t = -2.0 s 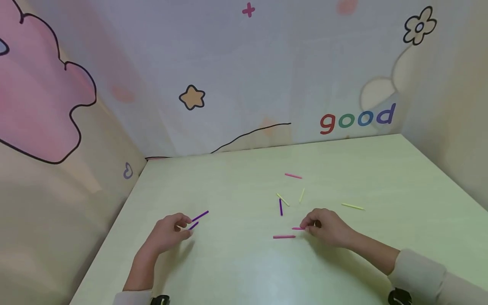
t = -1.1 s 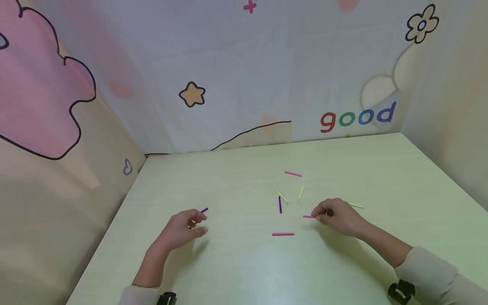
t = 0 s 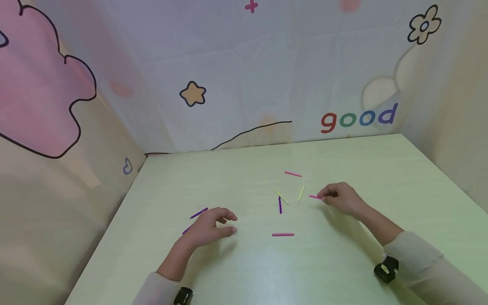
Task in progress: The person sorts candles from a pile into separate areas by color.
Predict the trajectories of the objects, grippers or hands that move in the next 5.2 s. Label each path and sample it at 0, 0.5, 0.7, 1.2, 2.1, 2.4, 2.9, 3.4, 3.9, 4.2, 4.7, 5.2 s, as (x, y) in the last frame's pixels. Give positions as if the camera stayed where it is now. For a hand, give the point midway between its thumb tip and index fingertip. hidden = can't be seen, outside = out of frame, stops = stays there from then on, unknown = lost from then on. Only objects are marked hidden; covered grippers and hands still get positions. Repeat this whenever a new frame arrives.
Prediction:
pink candle: (317, 197) (318, 189) (318, 186) (315, 176) (308, 171) stops
left hand: (239, 220) (252, 220) (257, 219) (270, 221) (281, 223) (281, 225) (280, 227) (279, 228) stops
right hand: (318, 195) (319, 187) (318, 184) (316, 177) (309, 171) (309, 171) (308, 171) (308, 171) (304, 176) (301, 183) (301, 188) (302, 190)

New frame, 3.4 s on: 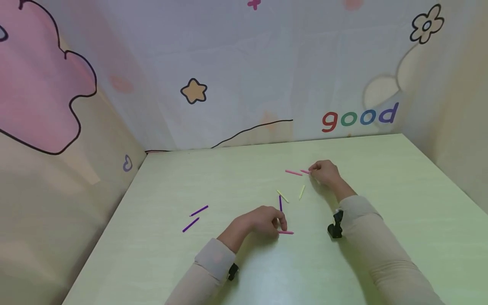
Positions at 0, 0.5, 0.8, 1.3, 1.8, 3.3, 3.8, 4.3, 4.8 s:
yellow candle: (302, 191) (302, 191) (302, 191) (301, 193) (299, 194) (299, 194) (305, 197) (322, 200) (339, 204)
right hand: (308, 170) (305, 175) (301, 182) (301, 187) (302, 189) (304, 191) (312, 194) (325, 197) (341, 202)

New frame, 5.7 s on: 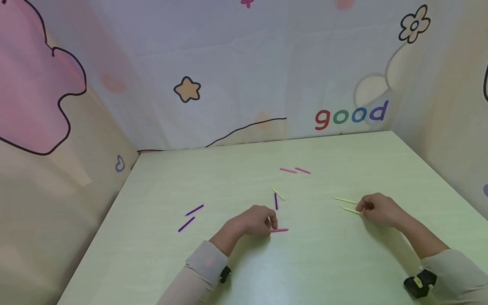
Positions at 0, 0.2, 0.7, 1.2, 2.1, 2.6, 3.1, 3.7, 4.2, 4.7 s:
pink candle: (278, 230) (278, 230) (277, 230) (277, 222) (275, 196) (278, 187) (277, 178) (274, 174) stops
left hand: (272, 226) (271, 225) (272, 225) (270, 218) (271, 196) (273, 187) (272, 179) (271, 173) (270, 174) (270, 180)
right hand: (355, 208) (356, 210) (353, 206) (342, 209) (314, 199) (303, 193) (297, 188) (290, 183) (290, 184) (287, 190)

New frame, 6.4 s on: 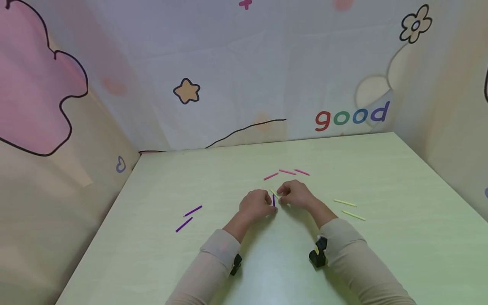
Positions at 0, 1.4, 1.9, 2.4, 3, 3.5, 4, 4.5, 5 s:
purple candle: (274, 202) (270, 206) (272, 208) (271, 209) (271, 209) (263, 210) (254, 211) (241, 211) (226, 212)
left hand: (273, 204) (268, 204) (270, 205) (270, 205) (268, 206) (262, 207) (253, 208) (241, 209) (226, 210)

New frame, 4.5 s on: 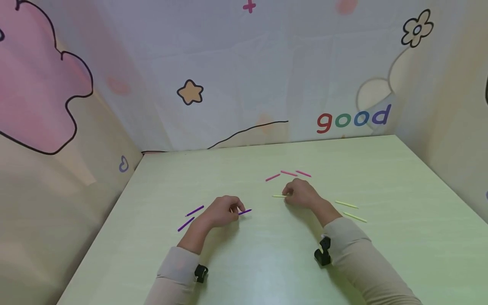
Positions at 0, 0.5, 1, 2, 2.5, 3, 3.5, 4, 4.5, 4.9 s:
purple candle: (243, 212) (228, 213) (215, 214) (199, 216) stops
yellow candle: (281, 196) (280, 196) (281, 196) (281, 196) (281, 196) (283, 196) (285, 197) (296, 198) (306, 199) (314, 199)
left hand: (243, 209) (228, 210) (216, 211) (201, 212) (202, 214) (203, 211) (207, 209) (218, 207) (228, 207) (238, 207)
right hand: (285, 194) (285, 194) (285, 194) (285, 193) (286, 193) (288, 191) (291, 193) (299, 194) (309, 196) (318, 197)

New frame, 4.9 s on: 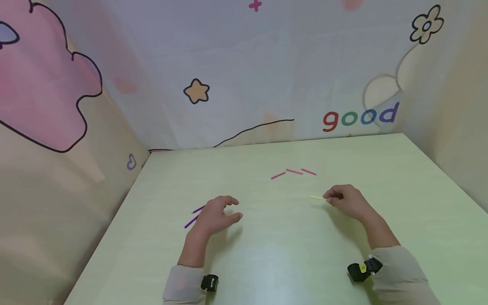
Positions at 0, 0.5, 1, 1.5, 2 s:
yellow candle: (319, 197) (334, 198) (350, 197) (364, 200) (365, 201)
left hand: (243, 205) (250, 205) (258, 205) (265, 205) (265, 205)
right hand: (323, 196) (336, 196) (352, 196) (365, 198) (366, 199)

